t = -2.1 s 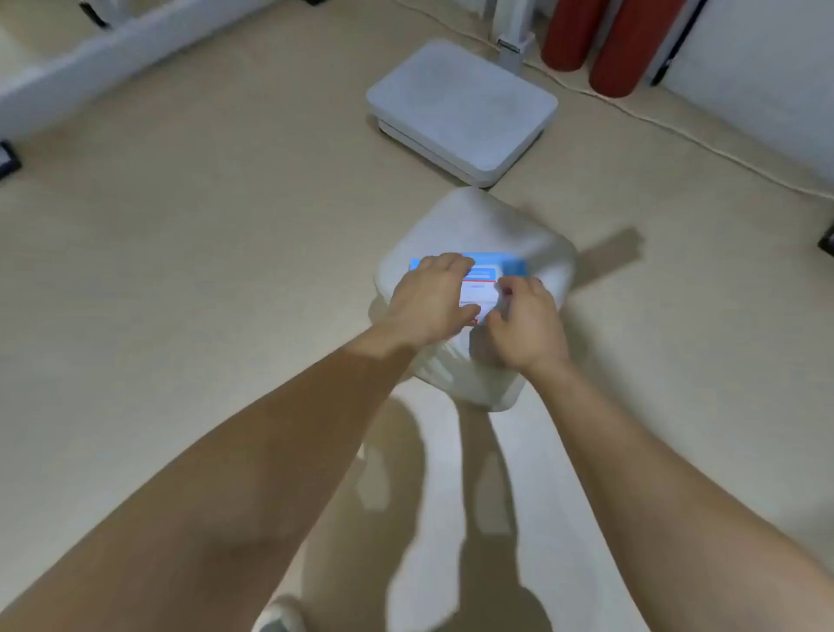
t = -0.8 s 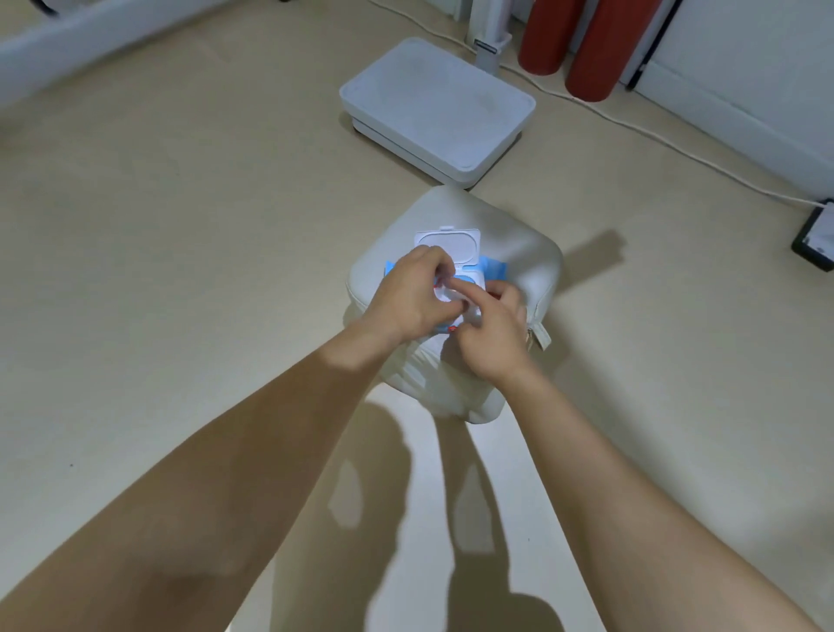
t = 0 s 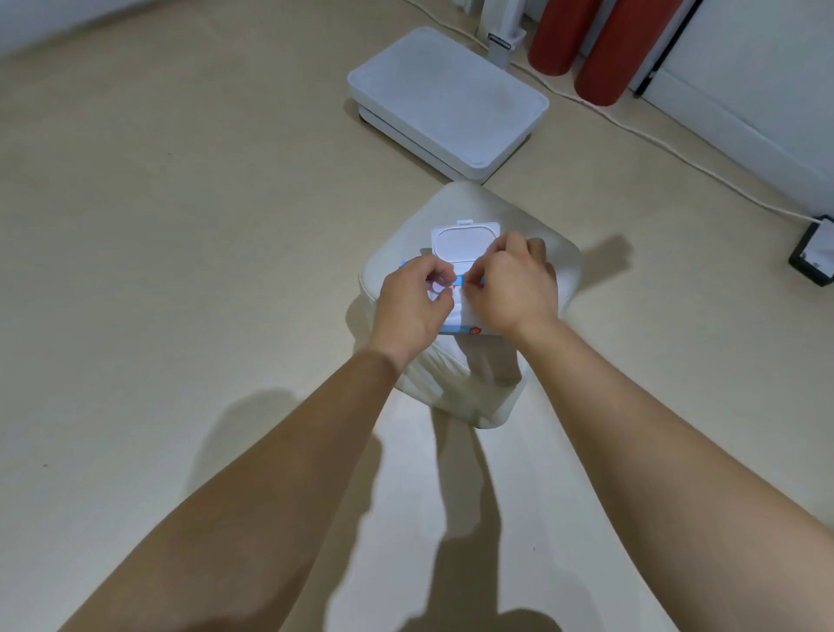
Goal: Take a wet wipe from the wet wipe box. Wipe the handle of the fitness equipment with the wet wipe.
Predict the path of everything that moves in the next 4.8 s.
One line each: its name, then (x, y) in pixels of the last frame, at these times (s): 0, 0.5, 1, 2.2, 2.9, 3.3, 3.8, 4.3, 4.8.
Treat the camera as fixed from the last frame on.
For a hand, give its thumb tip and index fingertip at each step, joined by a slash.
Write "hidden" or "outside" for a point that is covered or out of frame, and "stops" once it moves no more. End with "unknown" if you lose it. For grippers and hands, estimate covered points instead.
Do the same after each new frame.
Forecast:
blue and white wet wipe pack: (460, 295) (467, 295) (466, 295) (470, 304) (479, 270) (486, 281) stops
white wet wipe: hidden (469, 283) (463, 265) (457, 296) (436, 239) (483, 274) (744, 87) hidden hidden
left hand: (442, 291)/(449, 284) (462, 288)/(467, 285) (450, 253)/(451, 257) (463, 275)/(456, 293) (443, 206)/(446, 219) (466, 235)/(475, 249) outside unknown
right hand: (475, 276)/(469, 280) (488, 275)/(482, 281) (501, 294)/(487, 280) (487, 317)/(487, 262) (473, 301)/(480, 255) (526, 247)/(505, 259) (805, 169)/(758, 126) unknown

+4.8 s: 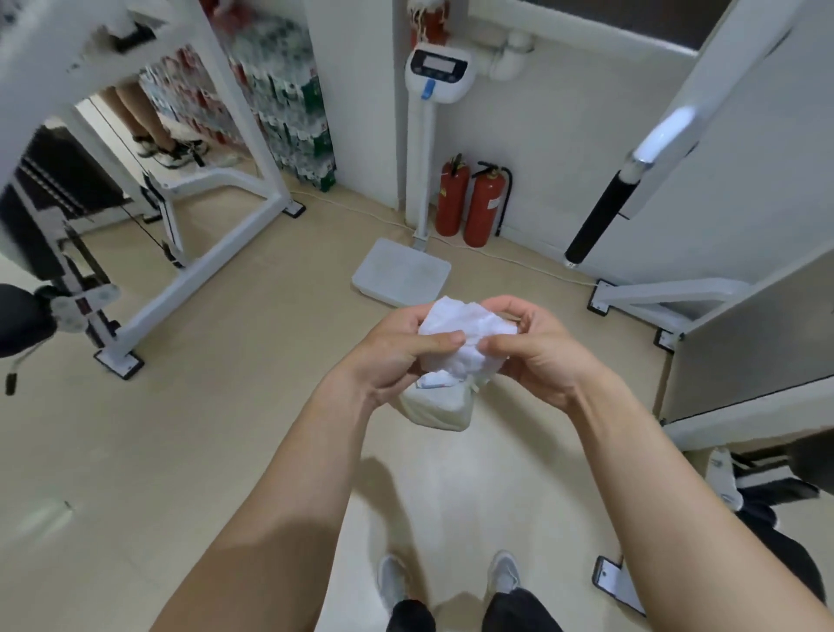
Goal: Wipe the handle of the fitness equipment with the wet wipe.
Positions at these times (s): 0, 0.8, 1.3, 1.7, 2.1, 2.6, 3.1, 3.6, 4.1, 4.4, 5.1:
white wet wipe: (464, 337) (582, 248) (611, 219) (599, 196) (593, 187) (607, 205) (604, 206) (610, 203) (571, 233) (590, 222) (595, 221)
left hand: (467, 340)/(472, 323) (560, 190)/(558, 199) (590, 195)/(608, 210) (580, 170)/(583, 186) (542, 128)/(541, 136) (569, 159)/(566, 165) (604, 164)/(598, 166) (614, 161)/(608, 159) (668, 138)/(635, 153) (682, 133)/(644, 158) (680, 130)/(631, 169)
right hand: (477, 352)/(474, 316) (613, 281)/(625, 250) (638, 234)/(638, 222) (633, 187)/(624, 193) (672, 209)/(661, 203) (696, 227)/(675, 226) (661, 187)/(664, 202) (616, 209)/(623, 197) (569, 211)/(579, 227) (595, 190)/(601, 204) (601, 175)/(604, 191)

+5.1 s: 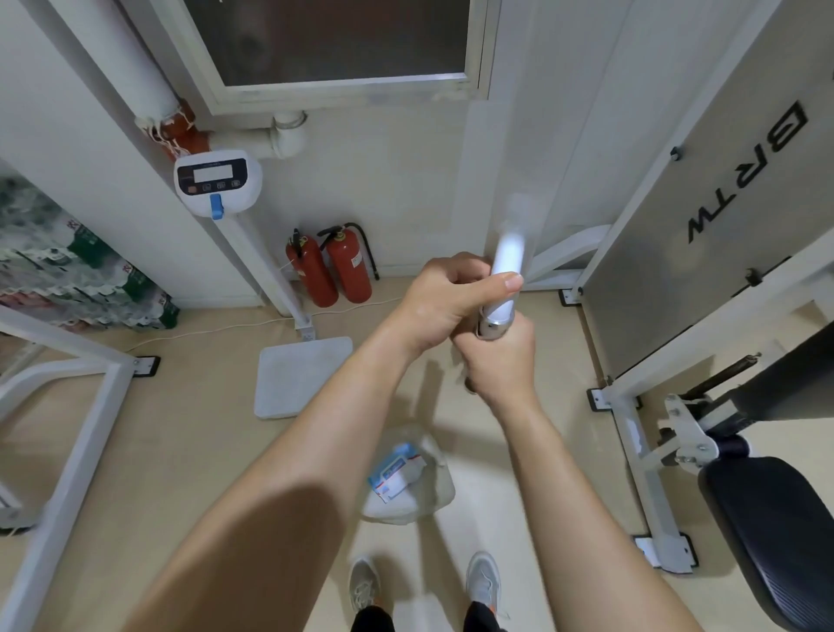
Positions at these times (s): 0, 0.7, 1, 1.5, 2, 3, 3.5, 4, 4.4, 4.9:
white wet wipe: (479, 377) (486, 381) (460, 391) (469, 393) (458, 389) (460, 381) (464, 381) (423, 416) (353, 351) (367, 317)
left hand: (522, 279)/(485, 305) (535, 293)/(503, 320) (520, 283)/(487, 316) (529, 286)/(494, 317) (527, 284)/(491, 313) (524, 280)/(495, 315) (538, 279)/(501, 312) (453, 305)/(455, 312) (362, 336)/(356, 336) (367, 292)/(359, 295)
right hand: (456, 323)/(470, 339) (470, 343)/(491, 351) (451, 370)/(468, 390) (461, 381)/(468, 397) (462, 361)/(470, 383) (468, 351)/(477, 372) (467, 359)/(476, 380) (415, 386)/(422, 398) (382, 317)/(369, 328) (398, 296)/(371, 304)

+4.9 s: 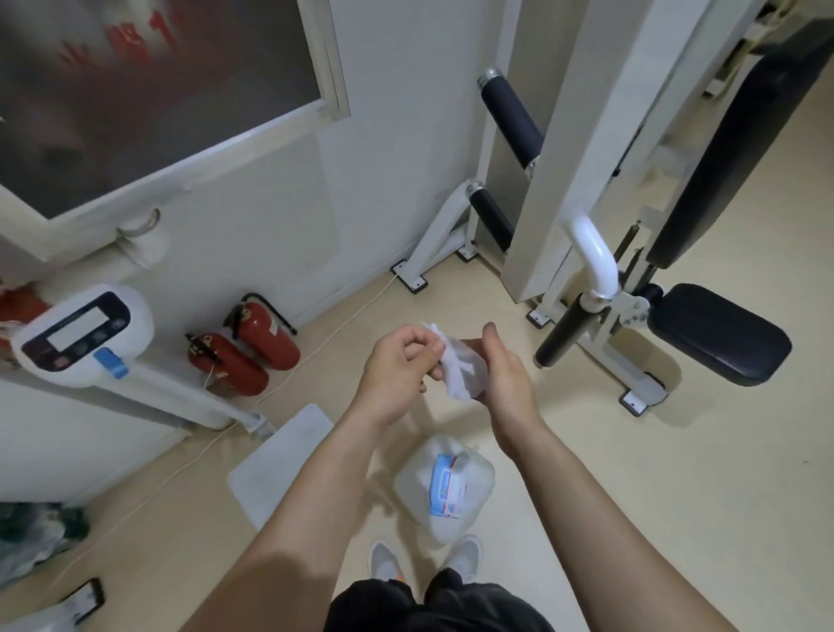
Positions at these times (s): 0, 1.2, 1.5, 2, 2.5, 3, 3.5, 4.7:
white wet wipe: (459, 365) (463, 92) (480, 108) (507, 112) (502, 112) (501, 103) (515, 120) (509, 100)
left hand: (439, 343)/(439, 350) (463, 115)/(462, 129) (488, 120)/(479, 144) (501, 27)/(526, 84) (522, 69)/(527, 90) (539, 101)/(517, 115) (526, 73)/(502, 100) (519, 68)/(526, 89)
right hand: (477, 328)/(448, 351) (525, 63)/(542, 23) (534, 95)/(558, 71) (536, 179)/(578, 161) (545, 142)/(598, 168) (541, 139)/(595, 167) (546, 142)/(603, 169) (562, 143)/(624, 170)

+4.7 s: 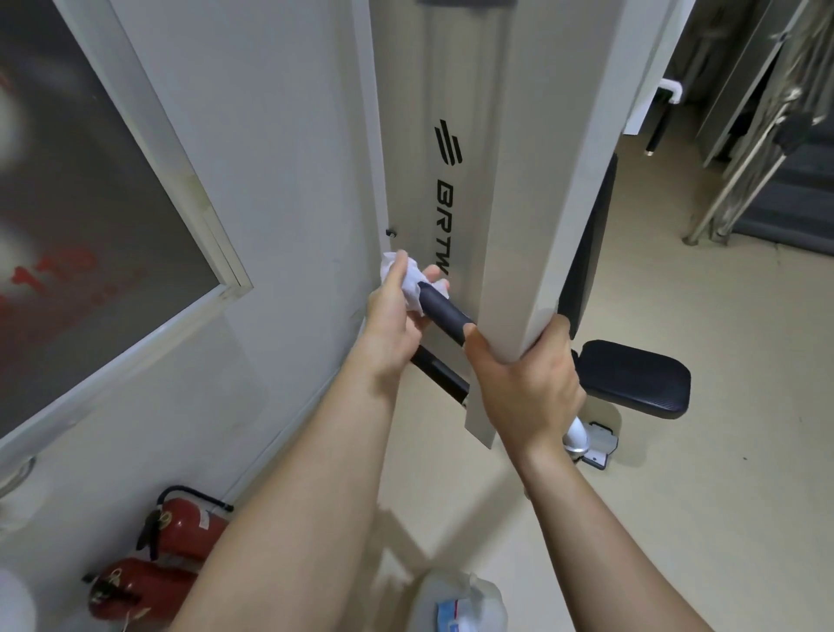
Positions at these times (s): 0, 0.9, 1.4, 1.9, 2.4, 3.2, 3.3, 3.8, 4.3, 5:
white wet wipe: (409, 280) (415, 275) (394, 266) (393, 275) (437, 305) (412, 284) (443, 302) (396, 305) (390, 309) (407, 317)
left hand: (410, 257)/(421, 267) (436, 273)/(414, 266) (381, 256)/(401, 256) (398, 287)/(401, 283) (430, 312)/(439, 321) (401, 287)/(409, 289) (421, 314)/(431, 321) (386, 309)/(387, 308) (388, 318)/(393, 323) (399, 308)/(399, 327)

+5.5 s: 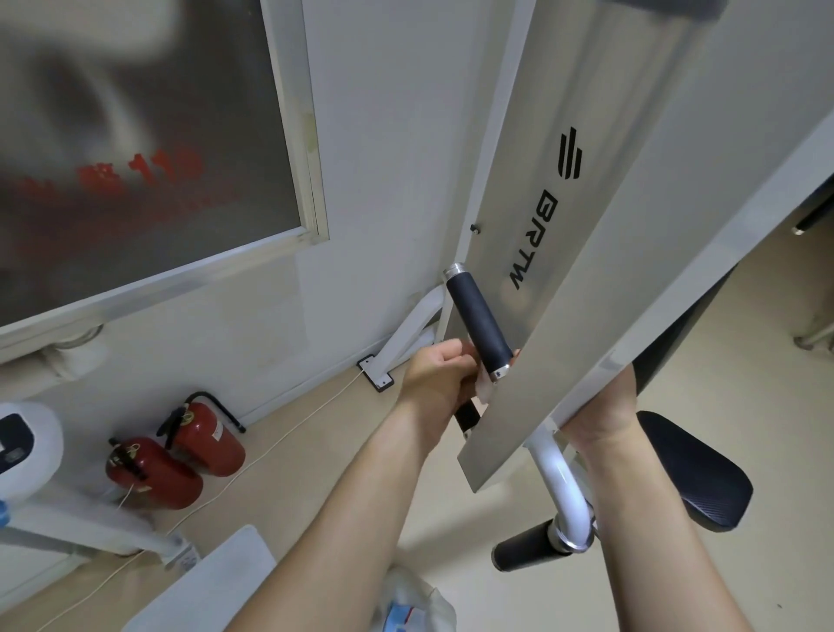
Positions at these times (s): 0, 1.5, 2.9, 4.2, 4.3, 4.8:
white wet wipe: (482, 382) (493, 355) hidden (516, 331) (524, 324) (510, 333)
left hand: (469, 370)/(494, 361) (487, 377)/(501, 369) (597, 331)/(489, 348) (601, 350)/(538, 329) (573, 361)/(513, 336) (643, 322)/(504, 337)
right hand: (574, 342)/(548, 334) (580, 322)/(577, 336) (513, 345)/(513, 350) (545, 342)/(511, 355) (546, 317)/(517, 336) (526, 338)/(510, 351)

